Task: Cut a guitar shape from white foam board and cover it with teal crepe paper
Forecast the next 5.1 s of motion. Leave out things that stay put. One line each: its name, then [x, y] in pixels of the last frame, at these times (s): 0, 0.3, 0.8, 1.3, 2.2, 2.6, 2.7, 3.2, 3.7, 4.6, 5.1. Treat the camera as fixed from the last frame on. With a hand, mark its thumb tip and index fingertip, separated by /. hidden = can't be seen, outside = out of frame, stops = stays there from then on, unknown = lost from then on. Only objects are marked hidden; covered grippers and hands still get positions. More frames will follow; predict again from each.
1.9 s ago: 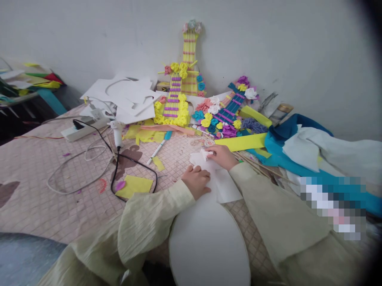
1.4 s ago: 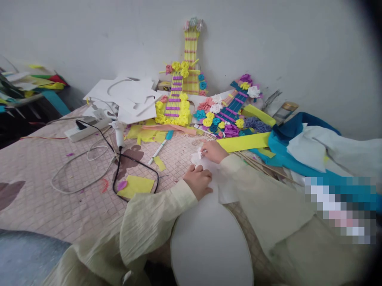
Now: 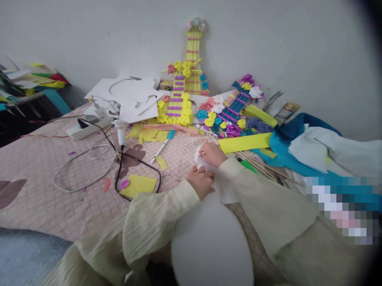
left hand: [214, 192]/[213, 180] [215, 191]/[213, 181] [215, 191]/[213, 181] [214, 191]/[213, 180] [215, 188]/[212, 182] [215, 190]/[212, 182] [215, 190]/[212, 181] [214, 189]/[212, 182] [214, 189]/[212, 181] [213, 188]/[212, 181] [228, 265]/[216, 231]
right hand: [202, 152]/[200, 155] [204, 150]/[201, 151] [196, 158]/[196, 159] [194, 159]/[194, 161] [199, 163]/[199, 166] [201, 162]/[200, 164] [197, 159]/[196, 161] [195, 162]/[195, 164] [195, 157]/[195, 160] [201, 161]/[200, 164] [201, 162]/[200, 165]

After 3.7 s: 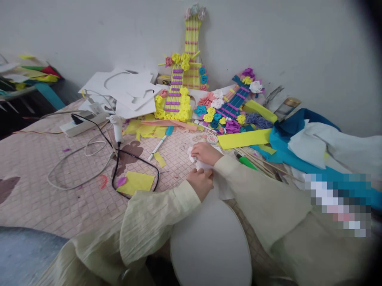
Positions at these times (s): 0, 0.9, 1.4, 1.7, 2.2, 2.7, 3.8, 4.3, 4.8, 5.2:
crumpled white tissue: [191, 154] [198, 155] [197, 158] [194, 174] [193, 187] [200, 164] [178, 202] [182, 206] [188, 199] [190, 189]
left hand: [213, 186]/[210, 178] [212, 185]/[210, 178] [226, 261]/[214, 228] outside/[210, 231] outside/[211, 233] outside/[210, 232] outside/[210, 235] outside/[211, 239] outside/[211, 237] outside/[210, 234]
right hand: [194, 154]/[194, 157] [200, 158]/[198, 161] [200, 159]/[198, 162] [199, 172]/[196, 176] [198, 191]/[195, 196] [204, 166]/[201, 171] [185, 203]/[185, 209] [189, 207]/[187, 213] [190, 206]/[188, 209] [197, 187]/[195, 191]

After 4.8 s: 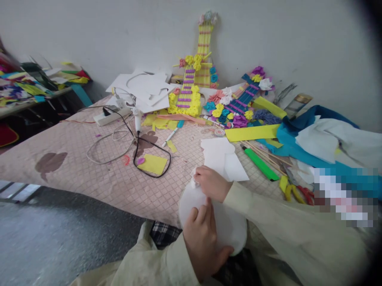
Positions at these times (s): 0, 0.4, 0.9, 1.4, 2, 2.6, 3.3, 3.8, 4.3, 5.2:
white foam board guitar cutout: [214, 197] [213, 197] [214, 197] [213, 195] [230, 182] [230, 182] [221, 179] [221, 178] stops
crumpled white tissue: [195, 179] [197, 170] [262, 210] [252, 210] [263, 168] [243, 177] [220, 164] [223, 165] [226, 163] [228, 167]
left hand: [233, 250]/[214, 209] [233, 250]/[213, 206] [196, 229]/[197, 197] [184, 186]/[185, 176] [211, 165]/[211, 160] [250, 186]/[249, 185] [241, 212]/[233, 190] [242, 221]/[232, 189] [244, 225]/[233, 189] [242, 222]/[231, 188]
right hand: [196, 184]/[195, 187] [203, 168]/[202, 172] [263, 207]/[257, 201] [258, 210]/[252, 201] [266, 167]/[263, 162] [246, 178]/[241, 171] [228, 164]/[218, 167] [229, 164]/[221, 169] [232, 163]/[222, 166] [233, 168]/[228, 171]

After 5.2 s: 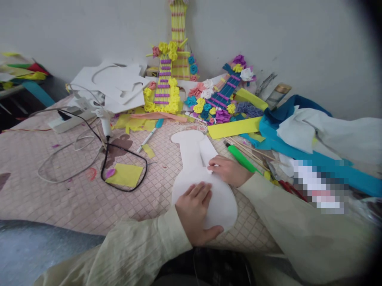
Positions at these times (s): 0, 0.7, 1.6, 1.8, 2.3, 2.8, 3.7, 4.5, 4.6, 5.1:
crumpled white tissue: [211, 169] [217, 174] [207, 168] [216, 174] [227, 186] [229, 189] [219, 177] [233, 198] [232, 195] [227, 187]
right hand: [216, 170]/[210, 174] [220, 172]/[214, 177] [214, 170]/[208, 174] [217, 171]/[210, 175] [233, 182]/[222, 186] [235, 187]/[224, 190] [223, 174]/[214, 176] [242, 195]/[227, 197] [239, 192]/[227, 195] [238, 190]/[226, 191]

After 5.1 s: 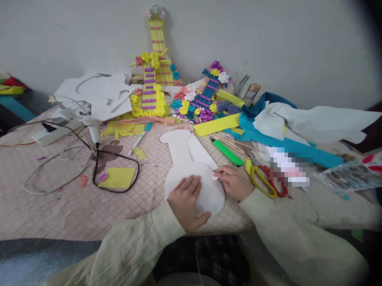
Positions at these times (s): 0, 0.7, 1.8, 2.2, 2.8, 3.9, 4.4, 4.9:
white foam board guitar cutout: [191, 174] [191, 175] [192, 175] [193, 178] hidden [176, 144] stops
crumpled white tissue: [215, 176] [223, 190] [225, 206] [236, 200] [226, 192] [237, 163] [201, 151] [196, 164]
left hand: [210, 215]/[203, 184] [208, 214]/[204, 184] [203, 210]/[204, 184] [200, 195]/[199, 176] unknown
right hand: [224, 178]/[214, 180] [232, 192]/[219, 192] [233, 205]/[219, 205] [238, 197]/[233, 192] [228, 188]/[223, 182] [240, 158]/[239, 153] [206, 152]/[199, 154] [204, 162]/[195, 164]

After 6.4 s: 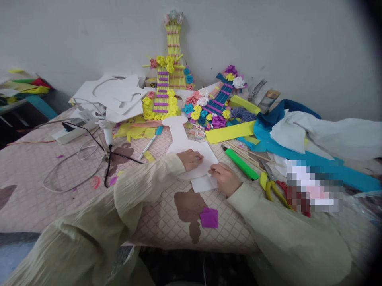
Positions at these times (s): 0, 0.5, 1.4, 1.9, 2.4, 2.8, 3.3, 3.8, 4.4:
crumpled white tissue: [209, 173] [199, 180] [212, 171] [191, 183] [199, 179] [196, 180] [188, 179] [217, 170] [208, 160]
left hand: [198, 164]/[203, 166] [199, 163]/[202, 165] [198, 163]/[203, 164] [199, 163]/[203, 164] [199, 163]/[202, 164] [198, 163]/[202, 165] [198, 163]/[202, 164] [200, 159]/[203, 158] [206, 170]/[208, 163]
right hand: [210, 173]/[205, 176] [204, 178]/[201, 181] [212, 173]/[208, 176] [195, 182]/[191, 185] [202, 178]/[194, 182] [195, 178]/[194, 183] [190, 180]/[189, 184] [218, 168]/[214, 167] [211, 159]/[207, 155]

